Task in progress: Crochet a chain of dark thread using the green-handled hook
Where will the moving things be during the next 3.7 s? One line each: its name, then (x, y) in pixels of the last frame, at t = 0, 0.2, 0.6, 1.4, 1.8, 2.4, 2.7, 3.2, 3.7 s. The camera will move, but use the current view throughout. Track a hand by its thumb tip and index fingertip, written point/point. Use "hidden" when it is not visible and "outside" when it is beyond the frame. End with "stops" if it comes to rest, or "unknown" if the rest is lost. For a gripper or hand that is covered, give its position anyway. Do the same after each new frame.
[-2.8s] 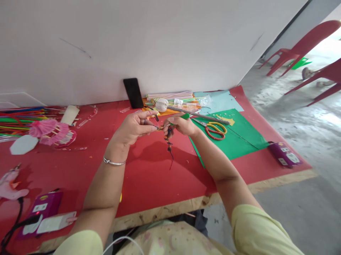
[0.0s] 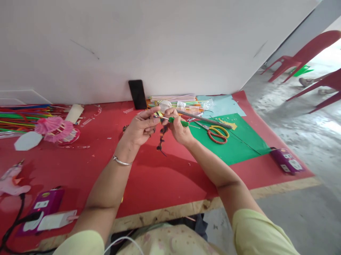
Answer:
green-handled crochet hook: (177, 122) (178, 123) (180, 125) (181, 129) (184, 122) (182, 122) (172, 118) stops
dark thread chain with colored beads: (163, 133) (157, 132) (156, 133) (152, 135) (158, 133) (161, 133) (158, 132) (159, 129) (159, 128)
left hand: (162, 122)/(160, 110) (159, 123)/(162, 111) (156, 125)/(159, 111) (154, 128)/(159, 115) (156, 126)/(159, 114) (160, 124)/(160, 111) (163, 118)/(157, 104) (159, 117)/(157, 112) (159, 116)/(155, 113)

